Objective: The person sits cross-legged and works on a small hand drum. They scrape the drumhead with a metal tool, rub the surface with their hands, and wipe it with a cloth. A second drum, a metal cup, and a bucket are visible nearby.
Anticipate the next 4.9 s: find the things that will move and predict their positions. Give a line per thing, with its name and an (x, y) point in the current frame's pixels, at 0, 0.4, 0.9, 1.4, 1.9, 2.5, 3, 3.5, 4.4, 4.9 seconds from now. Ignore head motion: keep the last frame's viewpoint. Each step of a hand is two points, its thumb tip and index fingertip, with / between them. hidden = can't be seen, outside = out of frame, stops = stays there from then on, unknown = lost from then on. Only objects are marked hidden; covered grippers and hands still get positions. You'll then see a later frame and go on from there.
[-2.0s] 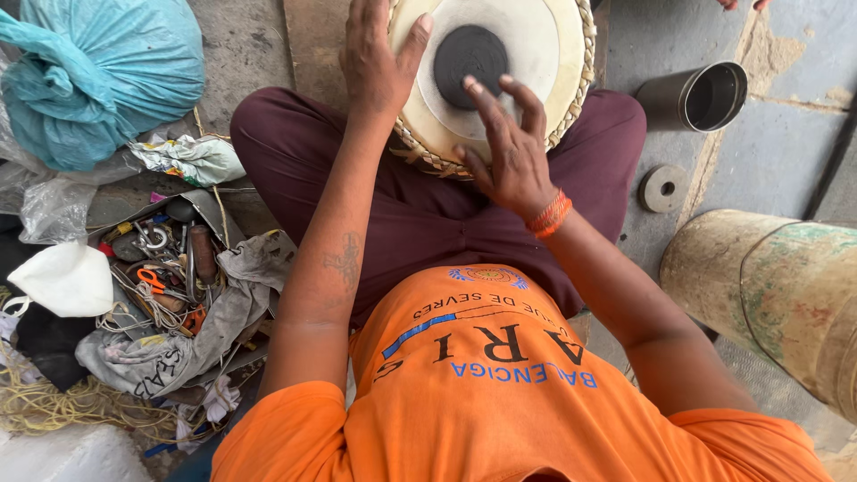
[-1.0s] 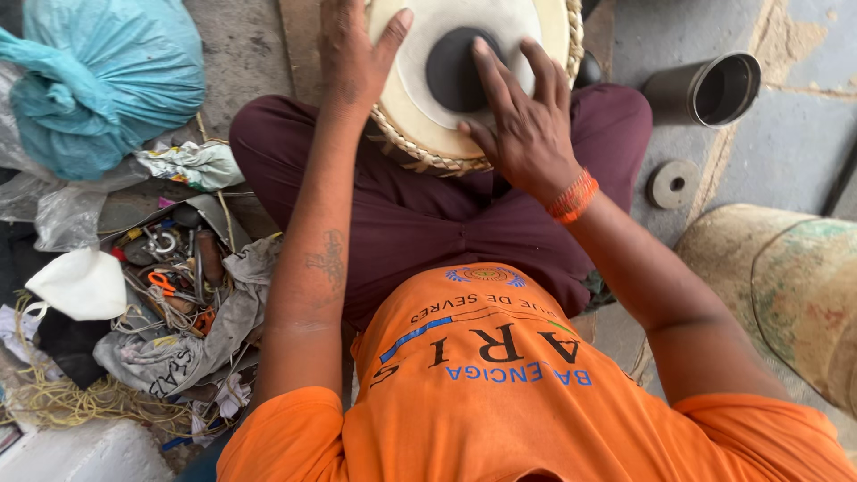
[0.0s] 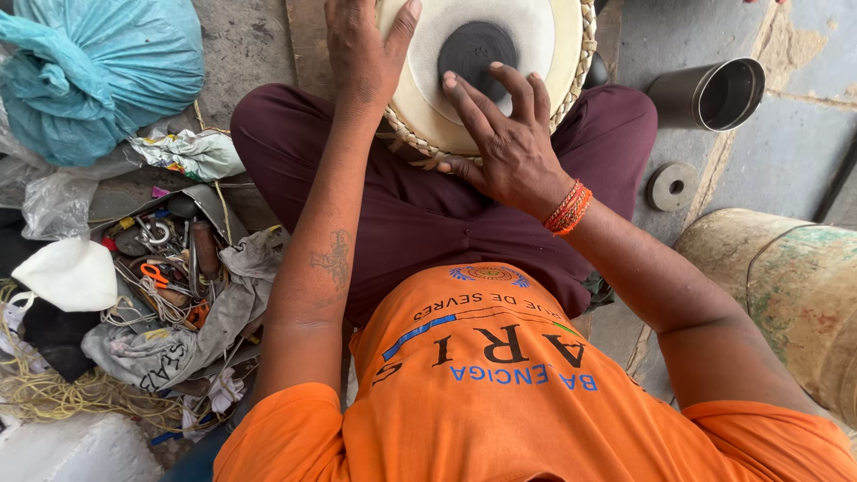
small hand drum with braided rim: (482, 62) (480, 62) (478, 62) (472, 51) (479, 44) (480, 55) (501, 41) (495, 54) (485, 48) (467, 81)
left hand: (415, 7)/outside (413, 7)/outside (412, 12)/outside (397, 17)/outside outside outside (431, 15)/outside (438, 11)/outside (424, 13)/outside (408, 40)/outside
right hand: (436, 166)/(449, 77) (432, 137)/(453, 48) (441, 114)/(470, 26) (451, 123)/(484, 58) (486, 123)/(498, 47) (448, 126)/(467, 42) (476, 107)/(504, 30) (480, 158)/(520, 74) (590, 1)/outside outside

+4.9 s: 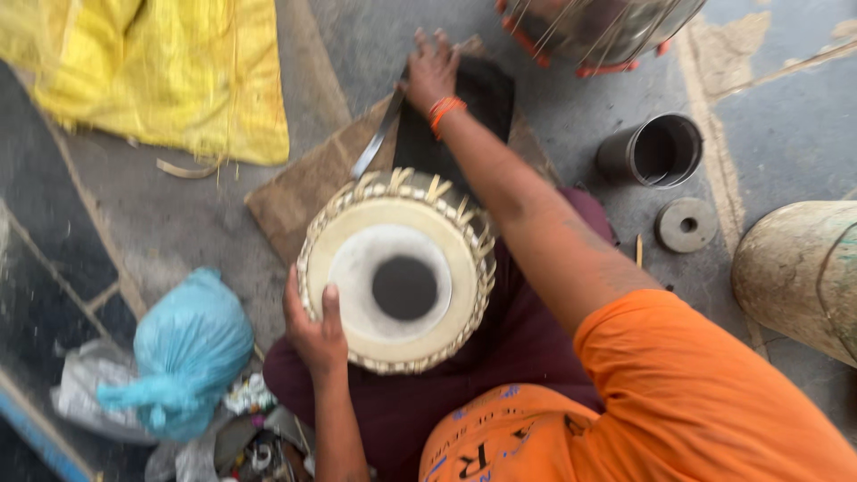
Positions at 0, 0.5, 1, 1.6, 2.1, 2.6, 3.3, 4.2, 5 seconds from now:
small hand drum with braided rim: (396, 274) (387, 260) (379, 248) stops
flexible metal scraper strip: (382, 130) (391, 94) (403, 104) (415, 97) (400, 104) (390, 97) (386, 92) (407, 88) (432, 87)
left hand: (331, 286)/(292, 270) (340, 206)/(296, 173) (411, 94)/(395, 79) (416, 100)/(405, 68) (410, 93)/(408, 64) (400, 87)/(407, 54) (388, 83)/(395, 57) (407, 91)/(398, 54) (427, 93)/(417, 90)
right hand: (399, 83)/(410, 61) (425, 43)/(442, 47) (475, 42)/(453, 13) (460, 59)/(442, 24) (472, 57)/(451, 23) (468, 71)/(448, 23) (439, 80)/(439, 41) (470, 63)/(505, 1) (469, 41)/(461, 27)

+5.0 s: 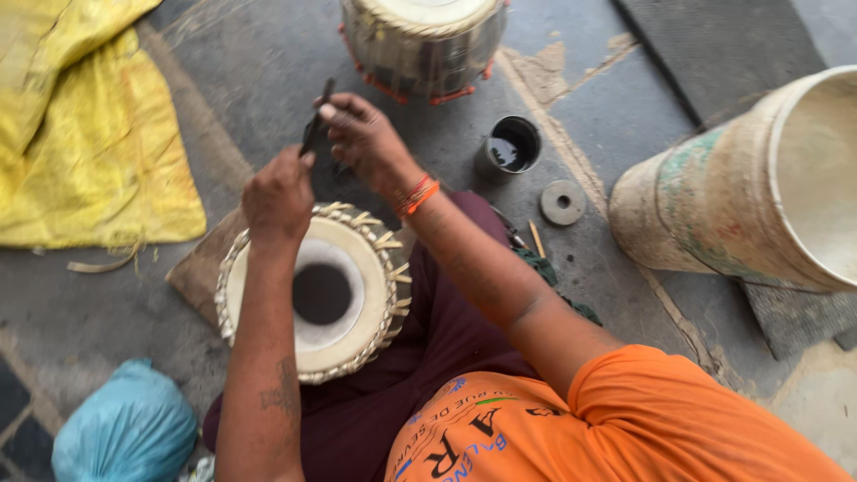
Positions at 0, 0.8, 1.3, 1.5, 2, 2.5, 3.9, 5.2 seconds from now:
flexible metal scraper strip: (303, 147) (268, 194) (245, 281) (269, 283) (285, 276) (312, 312) (284, 271) (289, 327)
left hand: (308, 156)/(302, 157) (287, 187)/(258, 195) (266, 281)/(230, 270) (280, 291)/(256, 282) (255, 328)/(244, 326) (265, 338)/(281, 320) (251, 315)/(247, 295) (265, 386)/(254, 373)
right hand: (326, 110)/(319, 103) (347, 148)/(348, 144) (334, 153)/(333, 144) (310, 236)/(291, 217) (359, 251)/(352, 249) (378, 334)/(360, 320) (350, 268)/(323, 263) (355, 293)/(339, 274)

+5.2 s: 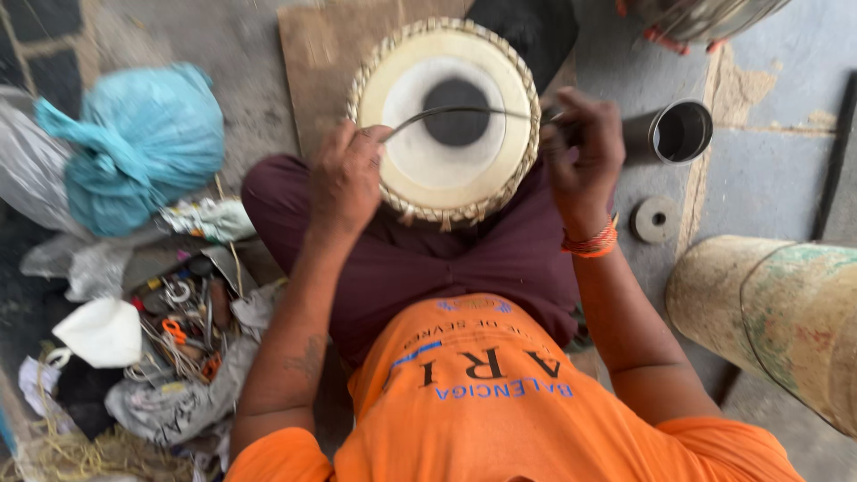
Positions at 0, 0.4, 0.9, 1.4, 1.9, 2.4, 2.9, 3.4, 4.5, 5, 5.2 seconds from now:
flexible metal scraper strip: (458, 110) (563, 10) outside (563, 21) (538, 3) (506, 9) (486, 9) (479, 10) outside (552, 43) (550, 37)
black rubber sheet: (528, 33) (528, 33) (528, 33) (528, 33) (528, 33) (528, 33) (533, 15) (518, 42) (546, 25) stops
left hand: (379, 148)/(386, 128) (489, 122)/(484, 105) (513, 120)/(509, 105) (509, 130)/(505, 120) (487, 123)/(484, 110) (471, 124)/(465, 112) (458, 118)/(448, 108) (448, 120)/(441, 107) (487, 121)/(473, 88) (409, 121)/(404, 100) (396, 109)/(391, 91)
right hand: (544, 127)/(558, 96) (516, 106)/(515, 102) (532, 77)/(535, 78) (559, 18)/(562, 18) (556, 18)/(561, 19) (534, 35)/(532, 36) (548, 18)/outside (549, 27)/(551, 21) (555, 12)/outside (573, 64)/(576, 53) (672, 99)/(687, 84)

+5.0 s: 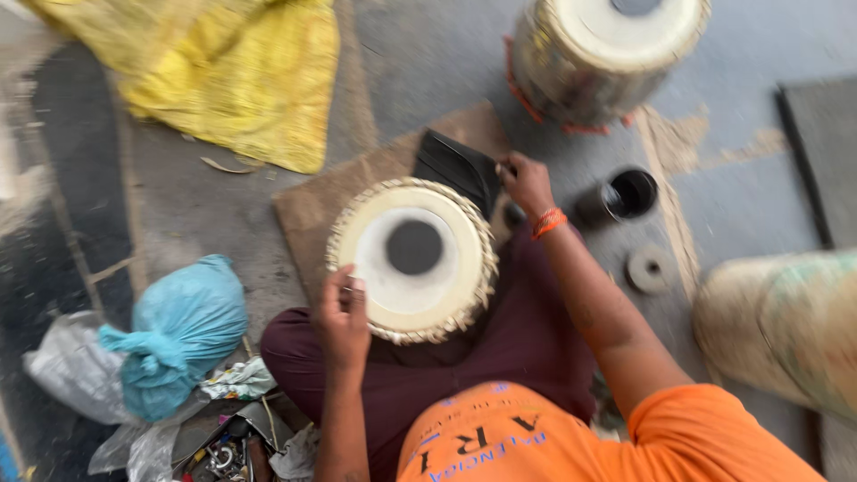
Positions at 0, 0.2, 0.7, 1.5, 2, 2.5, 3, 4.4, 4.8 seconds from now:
small hand drum with braided rim: (411, 261) (411, 261) (411, 261) (386, 244) (393, 243) (403, 244) (412, 234) stops
dark green patterned cloth: hidden (607, 337) (607, 337) (593, 356) (594, 355) (599, 369) (610, 365) stops
left hand: (359, 279)/(352, 262) (345, 274)/(338, 260) (323, 292)/(315, 281) (342, 255)/(305, 235) (341, 260)/(309, 237) (353, 261)/(322, 237) (354, 247)/(325, 224) (339, 221)/(319, 207) (338, 219)/(316, 208)
right hand: (499, 166)/(499, 156) (596, 166)/(604, 150) (593, 197)/(594, 194) (594, 329)/(587, 318) (567, 334)/(572, 328) (564, 363)/(569, 358) (615, 282)/(620, 269) (388, 303)/(388, 238) (398, 306)/(394, 252)

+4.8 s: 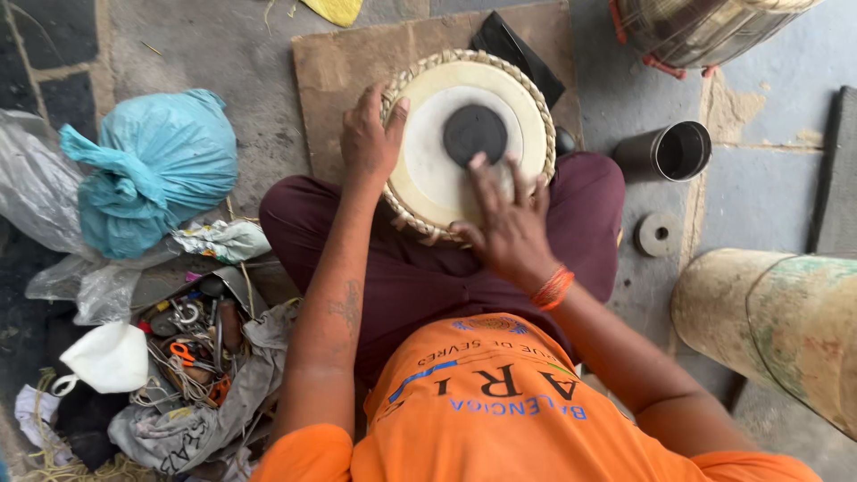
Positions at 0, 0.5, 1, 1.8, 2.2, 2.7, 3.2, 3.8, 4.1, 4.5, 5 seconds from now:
small hand drum with braided rim: (466, 147) (467, 131) (477, 129) (460, 117) (465, 120) (453, 113) (460, 109) (451, 130) (448, 120) (453, 133) (457, 121)
left hand: (401, 96)/(374, 75) (413, 89)/(381, 44) (414, 90)/(389, 61) (414, 88)/(373, 39) (410, 86)/(372, 42) (405, 89)/(369, 48) (399, 106)/(357, 72) (403, 95)/(365, 49) (398, 99)/(362, 56) (398, 105)/(348, 74) (410, 92)/(373, 52)
right hand: (449, 211)/(469, 148) (464, 182)/(476, 123) (422, 204)/(438, 133) (473, 194)/(459, 140) (429, 215)/(447, 139) (408, 208)/(419, 137) (470, 190)/(478, 142) (447, 194)/(462, 129) (441, 198)/(453, 136) (473, 180)/(483, 125) (452, 179)/(475, 107)

